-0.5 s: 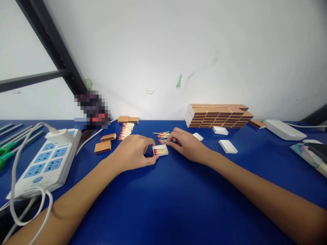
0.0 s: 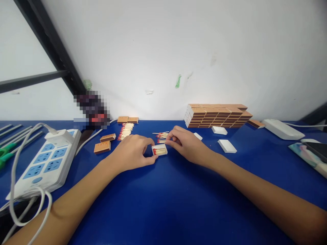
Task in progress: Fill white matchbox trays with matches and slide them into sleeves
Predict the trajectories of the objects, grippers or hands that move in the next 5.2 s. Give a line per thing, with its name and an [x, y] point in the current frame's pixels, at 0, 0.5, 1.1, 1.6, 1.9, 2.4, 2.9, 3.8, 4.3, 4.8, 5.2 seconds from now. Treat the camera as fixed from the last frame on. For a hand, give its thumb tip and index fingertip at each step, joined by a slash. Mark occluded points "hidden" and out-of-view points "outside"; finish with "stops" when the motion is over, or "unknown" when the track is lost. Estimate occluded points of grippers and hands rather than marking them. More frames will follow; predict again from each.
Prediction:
white matchbox tray: [159, 150] [160, 150] [163, 153] [157, 148] [157, 144] [155, 145] [157, 148] [159, 150] [161, 152] [147, 153] [146, 152]
small bunch of red-tipped matches: hidden hidden hidden [163, 139] [165, 141] [166, 145] [168, 145] [167, 146] [168, 146] [169, 144] [158, 146]
left hand: [155, 156]/[154, 149] [155, 157]/[154, 151] [158, 159]/[156, 153] [154, 157]/[151, 151] [154, 153]/[152, 147] [152, 152]/[149, 146] [150, 151]/[146, 143] [155, 158]/[151, 146] [156, 162]/[153, 155] [122, 123]/[134, 132] [148, 159]/[145, 151]
right hand: [167, 143]/[169, 145] [167, 140]/[169, 143] [168, 142]/[169, 145] [167, 139]/[170, 141] [170, 136]/[171, 138] [169, 145]/[172, 145] [174, 143]/[176, 145] [172, 144]/[174, 145] [175, 143]/[176, 145] [175, 142]/[176, 145] [166, 143]/[166, 146]

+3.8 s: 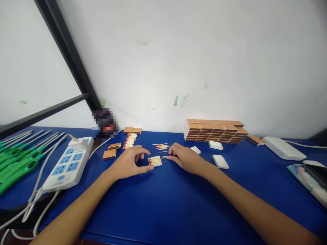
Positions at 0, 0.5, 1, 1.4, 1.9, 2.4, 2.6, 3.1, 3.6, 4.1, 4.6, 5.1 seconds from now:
white matchbox tray: [155, 161] [157, 163] [144, 163] [145, 162] [151, 164] [152, 164] [151, 165] [153, 165] [153, 164] [153, 164] [156, 162] [155, 162]
small bunch of red-tipped matches: [165, 157] [166, 157] [166, 156] [156, 156] [152, 162] [151, 163] hidden hidden hidden hidden hidden hidden
red-tipped match: hidden hidden hidden hidden hidden hidden [162, 151] [163, 151] [163, 151] [164, 152] [158, 156] hidden
left hand: [152, 168]/[150, 157] [153, 171]/[151, 164] [126, 139]/[136, 144] [146, 168]/[145, 160] [153, 170]/[152, 164] [154, 170]/[154, 163] [149, 170]/[149, 160] [149, 169]/[149, 163] [150, 170]/[149, 164] [150, 170]/[148, 164] [153, 166]/[152, 161] [152, 166]/[151, 160]
right hand: [170, 156]/[171, 157] [172, 155]/[173, 157] [172, 154]/[172, 157] [163, 155]/[163, 157] [160, 161]/[159, 163] [159, 161]/[158, 163] [165, 152]/[165, 153] [167, 151]/[167, 152] [166, 151]/[167, 152] [166, 152]/[169, 153] [162, 155]/[163, 156] [164, 149]/[163, 149]

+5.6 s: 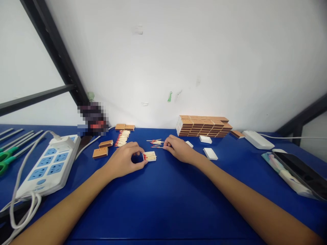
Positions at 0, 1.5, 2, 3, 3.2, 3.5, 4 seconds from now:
red-tipped match: [160, 148] [149, 153] hidden hidden hidden hidden hidden
small bunch of red-tipped matches: hidden hidden [156, 145] [155, 145] [156, 146] [151, 150] [149, 156]
left hand: [146, 160]/[145, 155] [115, 130]/[123, 135] [139, 152]/[137, 145] [147, 163]/[144, 157] [146, 162]/[144, 156] [147, 162]/[144, 156] [148, 161]/[146, 156]
right hand: [165, 147]/[165, 148] [154, 151]/[156, 154] [160, 146]/[161, 147] [158, 145]/[158, 145] [159, 145]/[159, 146] [154, 149]/[155, 150] [155, 156]/[156, 156]

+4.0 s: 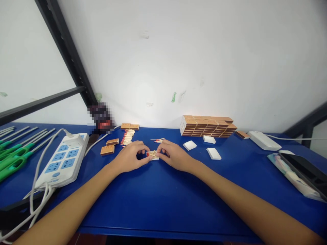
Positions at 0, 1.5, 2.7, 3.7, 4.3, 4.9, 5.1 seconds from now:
left hand: [153, 158]/[151, 153] [152, 163]/[149, 160] [153, 164]/[149, 160] [152, 164]/[153, 152] [151, 161]/[152, 147] [151, 161]/[152, 149] [151, 161]/[152, 150]
right hand: [159, 154]/[160, 155] [156, 155]/[158, 156] [155, 156]/[158, 157] [163, 144]/[165, 145] [162, 143]/[162, 144] [163, 141]/[164, 142] [164, 143]/[166, 144]

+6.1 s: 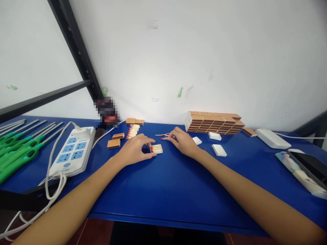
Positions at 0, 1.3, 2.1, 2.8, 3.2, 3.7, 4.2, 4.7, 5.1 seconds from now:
red-tipped match: [165, 139] [157, 148] hidden hidden hidden hidden hidden hidden hidden
red-tipped match: hidden hidden [165, 138] [163, 143] [158, 147] hidden hidden hidden hidden
red-tipped match: hidden hidden hidden hidden hidden [167, 136] [166, 137] [167, 138] [162, 146]
left hand: [155, 154]/[157, 143] [156, 155]/[158, 141] [157, 155]/[154, 151] [156, 156]/[154, 147] [156, 155]/[155, 144] [158, 156]/[154, 152] [157, 156]/[156, 149] [156, 155]/[156, 145] [157, 156]/[157, 144]
right hand: [168, 138]/[170, 139] [161, 149]/[163, 150] [170, 138]/[171, 140] [166, 142]/[166, 143] [163, 145]/[164, 146] [171, 136]/[172, 137] [170, 136]/[171, 137] [170, 137]/[171, 139] [167, 146]/[168, 148]

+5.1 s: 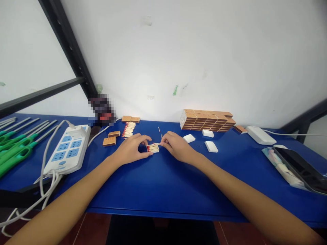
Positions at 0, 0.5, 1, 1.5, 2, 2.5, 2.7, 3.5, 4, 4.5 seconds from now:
white matchbox tray: [153, 148] [154, 150] [155, 150] [154, 146] [153, 151] [152, 158] [153, 158] [153, 158] [152, 159] [150, 156]
brown matchbox sleeve: [109, 142] [109, 142] [110, 141] [139, 150] [141, 153] [140, 160] [142, 160] stops
left hand: [152, 153]/[152, 142] [149, 153]/[149, 138] [113, 143]/[110, 139] [140, 158]/[136, 148] [141, 160]/[140, 149] [141, 164]/[140, 155] [141, 166]/[141, 155] [141, 167]/[142, 155] [142, 167]/[142, 156] [142, 164]/[141, 153]
right hand: [161, 143]/[162, 145] [158, 148]/[157, 147] [158, 155]/[159, 150] [156, 153]/[157, 145] [156, 158]/[155, 149] [156, 165]/[153, 155] [156, 160]/[152, 154] [155, 159]/[150, 157] [154, 164]/[148, 159] [150, 159]/[148, 146]

